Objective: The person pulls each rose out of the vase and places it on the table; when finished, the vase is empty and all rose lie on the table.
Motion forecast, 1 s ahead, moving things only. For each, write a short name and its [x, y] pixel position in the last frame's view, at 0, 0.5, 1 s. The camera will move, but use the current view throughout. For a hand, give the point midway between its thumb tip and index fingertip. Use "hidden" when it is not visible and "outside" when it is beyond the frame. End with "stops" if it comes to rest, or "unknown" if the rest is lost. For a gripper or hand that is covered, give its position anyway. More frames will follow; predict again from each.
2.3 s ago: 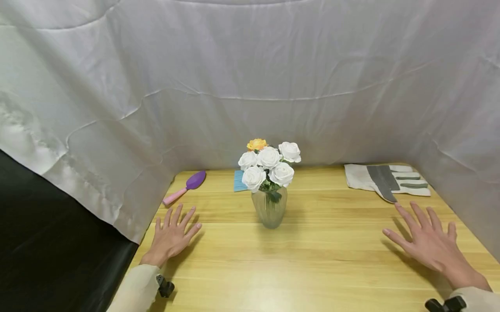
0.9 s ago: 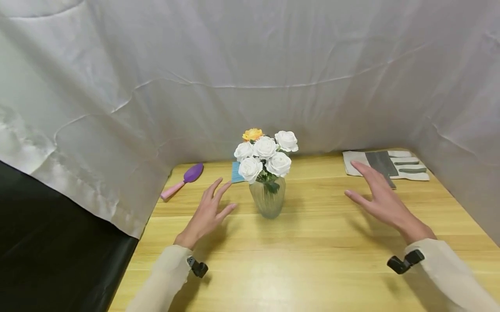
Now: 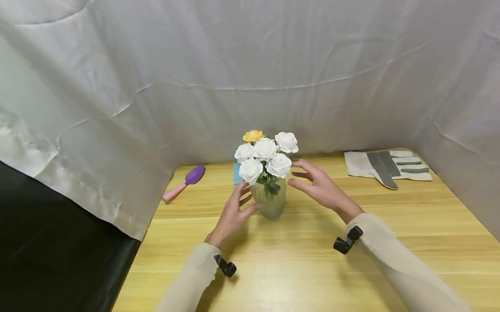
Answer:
right hand: [288, 174] [280, 165] [284, 162]

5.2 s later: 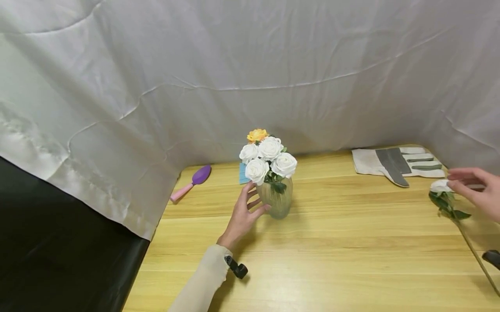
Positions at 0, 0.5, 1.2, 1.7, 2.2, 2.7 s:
white rose: [284, 165] [284, 165] [284, 165] [281, 166] [283, 155] [308, 114]
right hand: [444, 175] [386, 154] [301, 171] [285, 179] [284, 166] [301, 134]

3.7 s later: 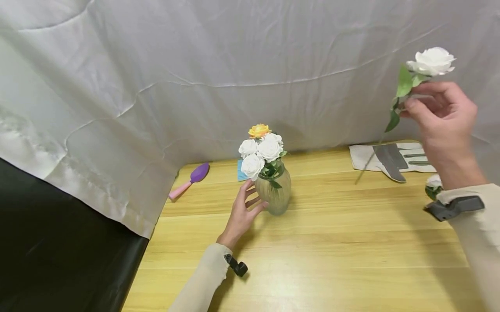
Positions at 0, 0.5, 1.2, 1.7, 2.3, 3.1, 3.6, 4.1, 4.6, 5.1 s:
white rose: [432, 62] [410, 135] [392, 189] stops
white rose: [270, 148] [270, 148] [270, 148] [270, 148] [270, 148] [270, 148] [267, 150] [267, 145] [282, 118] [357, 61]
right hand: [409, 98] [410, 159] [398, 204] [401, 204] [403, 172] [316, 154] [278, 167] [276, 164] [284, 142] [338, 92]

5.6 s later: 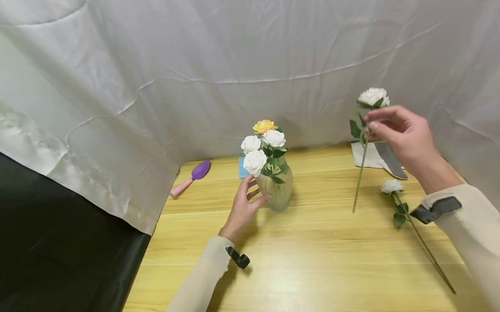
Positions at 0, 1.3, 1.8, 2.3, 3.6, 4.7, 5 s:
white rose: [373, 98] [355, 186] stops
white rose: [255, 162] [255, 162] [255, 162] [255, 162] [249, 158] [293, 115] [348, 81]
right hand: [370, 122] [356, 199] [353, 173] [313, 158] [265, 172] [287, 133] [327, 104]

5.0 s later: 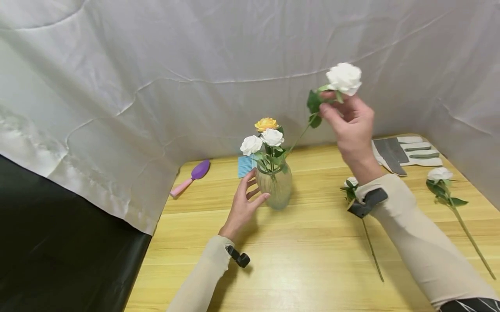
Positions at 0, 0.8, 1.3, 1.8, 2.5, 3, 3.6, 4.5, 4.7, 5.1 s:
white rose: [344, 79] [338, 140] [325, 175] [320, 181] [322, 178] stops
white rose: [251, 145] [251, 145] [251, 145] [251, 145] [251, 145] [251, 145] [251, 145] [249, 139] [246, 137] [222, 122]
left hand: [264, 180] [263, 180] [263, 180] [263, 180] [264, 180] [263, 180] [258, 173] [264, 157] [260, 152] [240, 137]
right hand: [324, 102] [333, 156] [325, 186] [321, 193] [309, 167] [286, 171] unknown

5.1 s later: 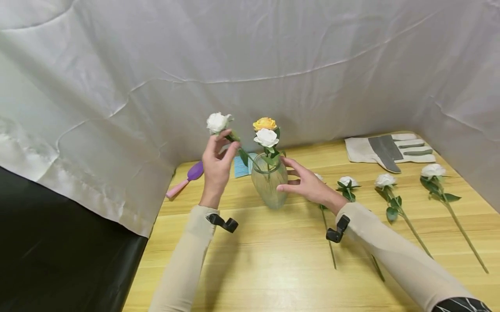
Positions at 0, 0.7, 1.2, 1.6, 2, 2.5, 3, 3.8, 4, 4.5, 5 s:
white rose: [217, 123] [137, 126] [209, 170] [238, 181] [244, 183] [249, 183] [250, 188] stops
white rose: [266, 138] [266, 138] [266, 138] [266, 138] [266, 138] [266, 138] [266, 138] [266, 138] [267, 137] [263, 134] [215, 107]
left hand: [235, 137] [165, 134] [221, 182] [245, 192] [250, 193] [248, 196] [247, 200] [260, 156] [265, 154] [269, 154] [232, 129]

